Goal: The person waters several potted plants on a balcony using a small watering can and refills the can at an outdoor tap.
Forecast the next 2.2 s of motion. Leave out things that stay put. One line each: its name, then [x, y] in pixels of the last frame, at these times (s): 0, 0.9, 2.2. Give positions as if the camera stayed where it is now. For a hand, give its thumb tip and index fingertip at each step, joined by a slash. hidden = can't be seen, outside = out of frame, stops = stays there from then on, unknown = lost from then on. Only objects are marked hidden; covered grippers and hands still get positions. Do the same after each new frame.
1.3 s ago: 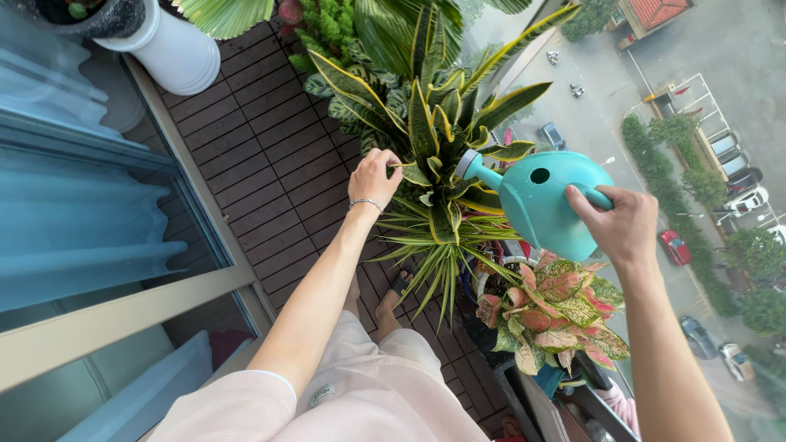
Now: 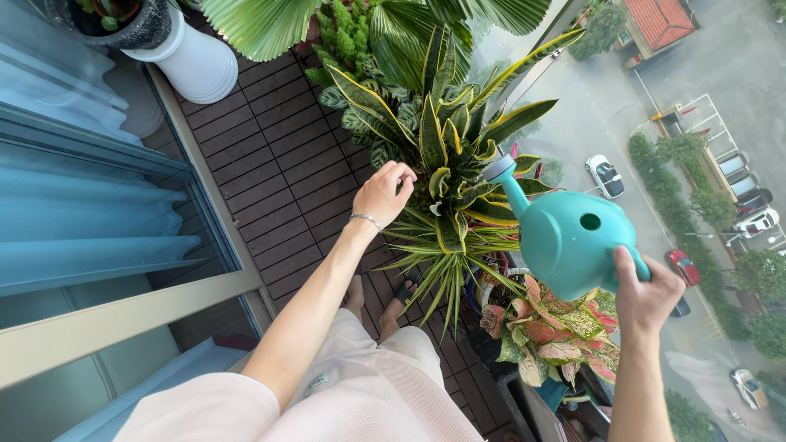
teal plastic watering can: [575, 243] [566, 295] [559, 285]
left hand: [411, 180]/[411, 181] [409, 246]/[408, 244] [422, 260]/[418, 261]
right hand: [622, 250]/[624, 260] [622, 321]/[608, 343] [566, 281]/[593, 301]

